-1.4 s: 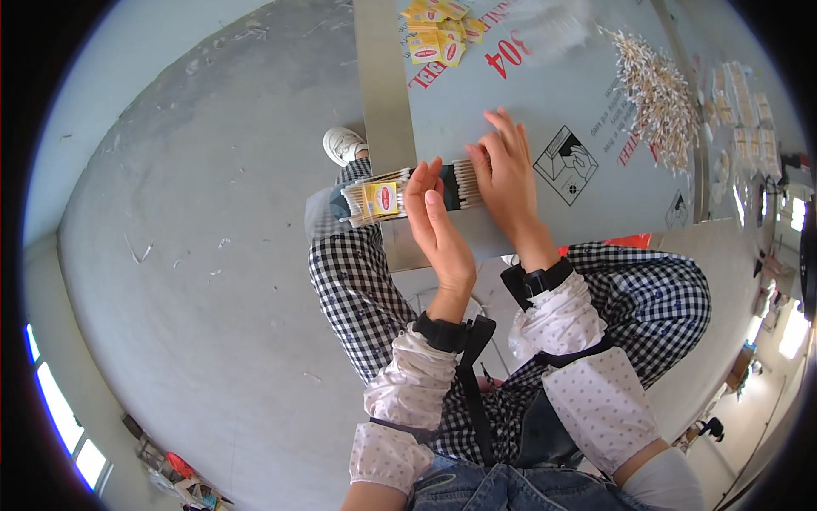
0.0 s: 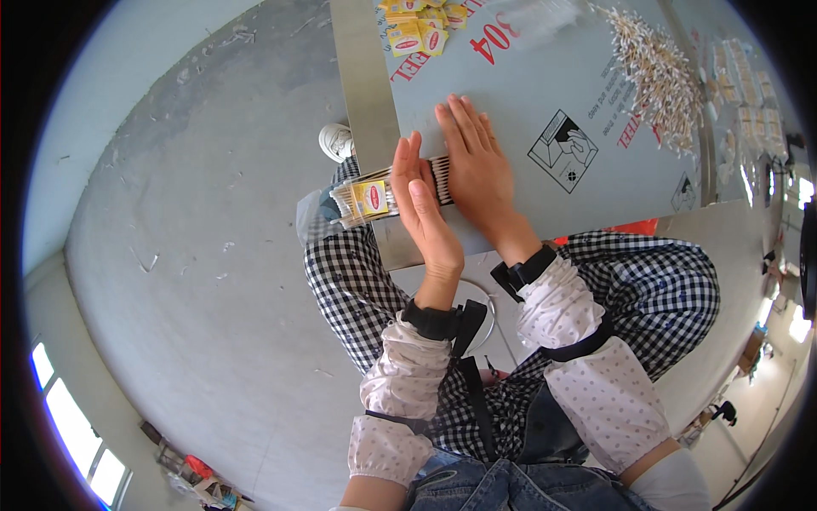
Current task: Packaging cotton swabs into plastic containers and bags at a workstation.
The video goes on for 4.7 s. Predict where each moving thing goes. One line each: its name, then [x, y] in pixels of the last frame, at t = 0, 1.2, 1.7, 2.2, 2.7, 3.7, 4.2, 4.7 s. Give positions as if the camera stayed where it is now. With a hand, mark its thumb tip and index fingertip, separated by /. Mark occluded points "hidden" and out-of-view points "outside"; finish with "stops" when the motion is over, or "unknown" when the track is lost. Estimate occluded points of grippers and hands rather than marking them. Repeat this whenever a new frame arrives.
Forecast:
bundle of cotton swabs with yellow label: [377, 195] [385, 190] [386, 191] [392, 188] [393, 189] [394, 189] [391, 191] [385, 192]
small clear plastic bag: [334, 210] [369, 192] [373, 192] [379, 191] stops
left hand: [408, 177]/[404, 138] [351, 154]/[360, 170] stops
right hand: [454, 144]/[446, 106] [437, 147]/[423, 108] [423, 146]/[410, 108] [433, 148]/[409, 110] [423, 154]/[396, 126] [409, 158]/[395, 155] [404, 158]/[395, 157] [390, 164]/[384, 165]

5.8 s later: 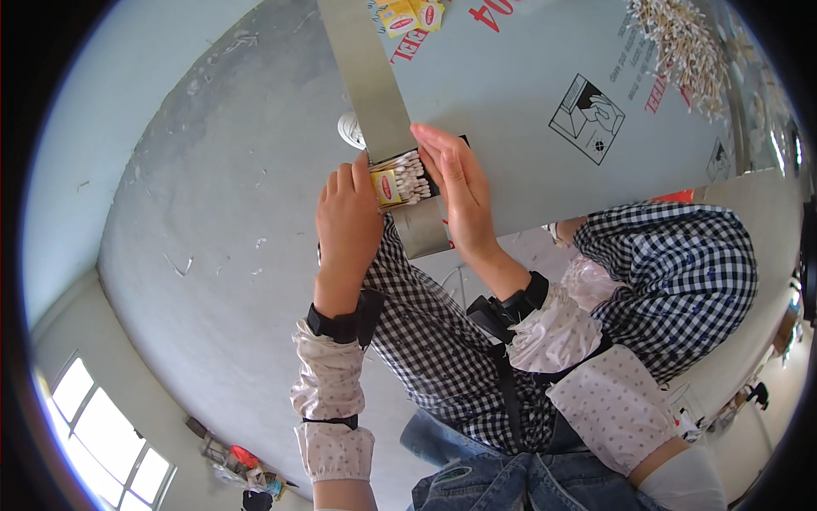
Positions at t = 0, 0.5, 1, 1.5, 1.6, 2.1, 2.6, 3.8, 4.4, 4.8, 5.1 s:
bundle of cotton swabs with yellow label: [394, 183] [404, 179] [402, 178] [408, 177] [409, 177] [408, 179] [407, 176] [401, 178] [397, 186] [365, 211] [340, 232]
small clear plastic bag: [380, 187] [390, 183] [389, 182] [393, 184] [394, 183] [387, 189] [389, 186] [383, 188] [397, 186] [365, 211] [340, 232]
left hand: [365, 199]/[362, 155] [366, 189]/[357, 149] [368, 190]/[363, 156] [369, 193]/[368, 156] [371, 193]/[371, 154] [371, 201]/[370, 159] [372, 194]/[373, 157] [363, 202]/[353, 155] [392, 185]/[388, 173] [379, 192]/[369, 176] [352, 246]/[363, 193]
right hand: [452, 146]/[421, 126] [450, 136]/[420, 113] [453, 129]/[418, 108] [455, 126]/[421, 110] [458, 126]/[422, 112] [460, 129]/[424, 114] [457, 130]/[425, 112] [451, 129]/[421, 110] [408, 148]/[391, 124] [374, 161]/[357, 151] [401, 181]/[397, 153]

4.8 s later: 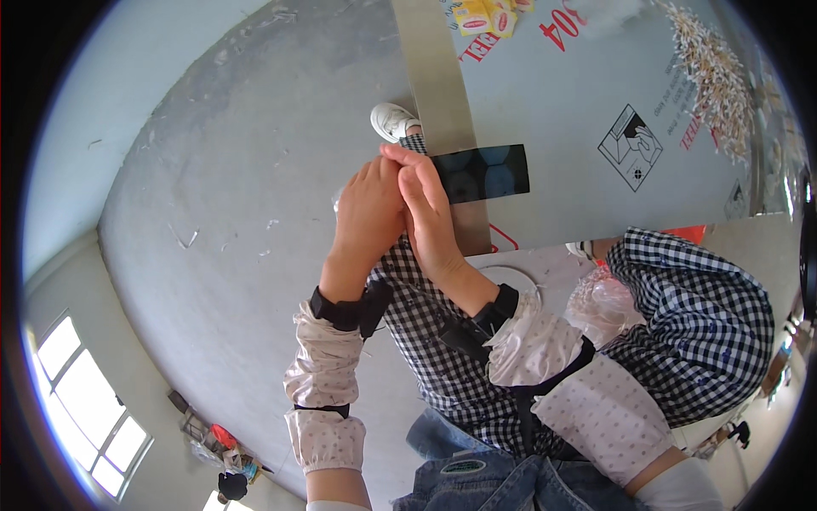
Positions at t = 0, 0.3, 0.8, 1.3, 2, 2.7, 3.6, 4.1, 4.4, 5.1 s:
bundle of cotton swabs with yellow label: [394, 220] [366, 243] [515, 195] [524, 197] [534, 200] [527, 189] [532, 192] [564, 425] [544, 455] [549, 418]
small clear plastic bag: [394, 220] [366, 243] [515, 195] [524, 194] [535, 193] [527, 189] [532, 192] [565, 423] [545, 453] [550, 416]
left hand: [405, 190]/[396, 173] [378, 257]/[394, 203] [512, 207]/[510, 171] [534, 200]/[535, 182] [530, 197]/[528, 187] [518, 202]/[515, 176] [521, 197]/[523, 168] [550, 413]/[561, 397] [536, 445]/[546, 435] [538, 407]/[546, 404]
right hand: [409, 167]/[387, 149] [441, 198]/[436, 161] [549, 199]/[541, 180] [548, 196]/[545, 188] [539, 193]/[540, 192] [552, 193]/[544, 184] [549, 193]/[546, 177] [578, 410]/[579, 409] [555, 447]/[554, 447] [569, 405]/[574, 408]

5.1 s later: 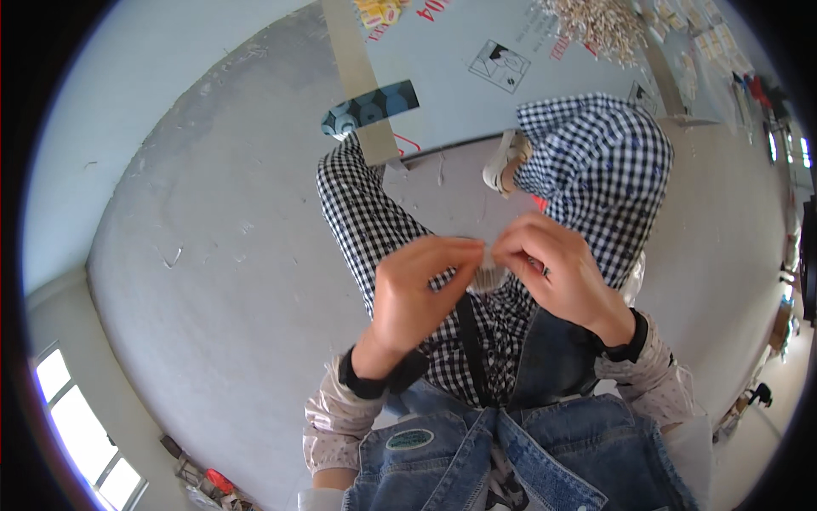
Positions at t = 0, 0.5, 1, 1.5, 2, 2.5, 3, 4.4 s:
bundle of cotton swabs with yellow label: [486, 273] [420, 121] [427, 120] [428, 122] [429, 122] [438, 118] [437, 123] [510, 278]
small clear plastic bag: [486, 271] [420, 119] [427, 119] [428, 121] [429, 120] [438, 117] [437, 121] [502, 279]
left hand: [470, 262]/[474, 251] [416, 120]/[411, 111] [415, 119]/[413, 116] [416, 121]/[413, 119] [421, 118]/[415, 117] [427, 119]/[426, 113] [428, 115]/[426, 110] [470, 263]/[482, 238]
right hand: [505, 256]/[508, 252] [435, 110]/[434, 109] [441, 110]/[442, 109] [444, 111]/[445, 110] [442, 112]/[444, 109] [455, 111]/[452, 105] [451, 108]/[450, 105] [513, 294]/[489, 259]

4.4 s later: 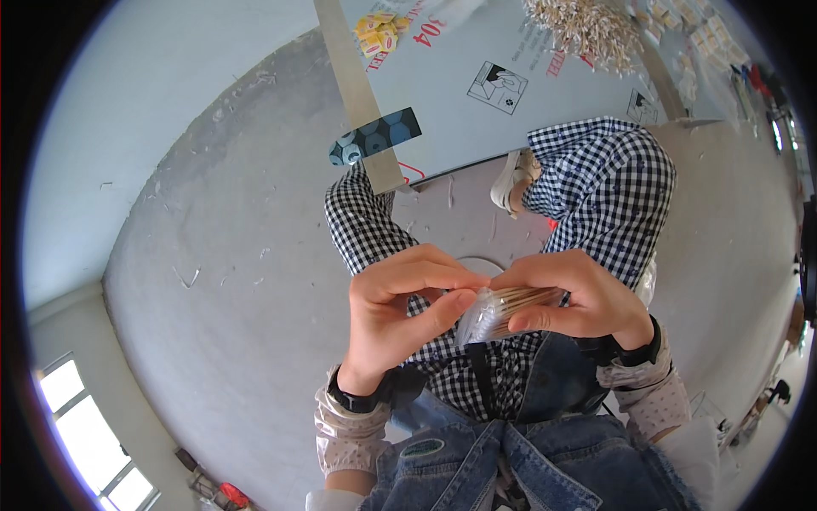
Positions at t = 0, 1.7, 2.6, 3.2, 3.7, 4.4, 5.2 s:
bundle of cotton swabs with yellow label: [508, 313] [458, 170] [435, 148] [449, 174] [509, 249] [520, 235] [530, 315]
small clear plastic bag: [500, 314] [458, 170] [435, 148] [449, 172] [509, 247] [524, 234] [530, 315]
left hand: [467, 299]/[478, 274] [432, 189]/[430, 173] [425, 158]/[423, 152] [425, 164]/[425, 163] [489, 245]/[490, 235] [493, 309]/[454, 229] [574, 322]/[551, 230]
right hand: [511, 329]/[488, 293] [457, 186]/[450, 159] [451, 147]/[451, 144] [471, 148]/[471, 146] [526, 236]/[531, 235] [598, 215]/[577, 221] [536, 268]/[517, 249]

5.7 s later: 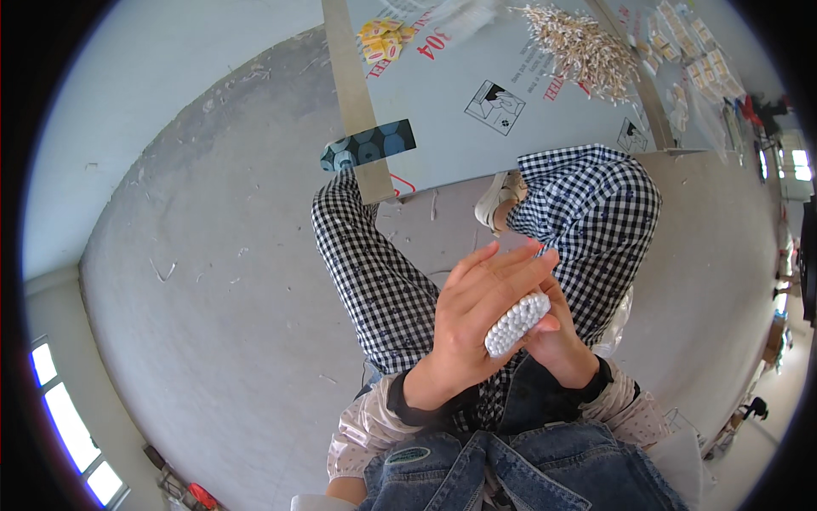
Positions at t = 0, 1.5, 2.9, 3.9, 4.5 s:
bundle of cotton swabs with yellow label: [517, 324] [542, 322] hidden [700, 91] hidden
small clear plastic bag: [517, 324] [540, 314] hidden [700, 91] hidden
left hand: [556, 330]/[553, 259] [543, 357]/[576, 329] [442, 132]/[442, 127] [365, 153]/[368, 148] [399, 195]/[403, 188]
right hand: [524, 283]/[508, 262] [595, 327]/[551, 307] [455, 130]/[463, 121] [679, 78]/[686, 77] unknown

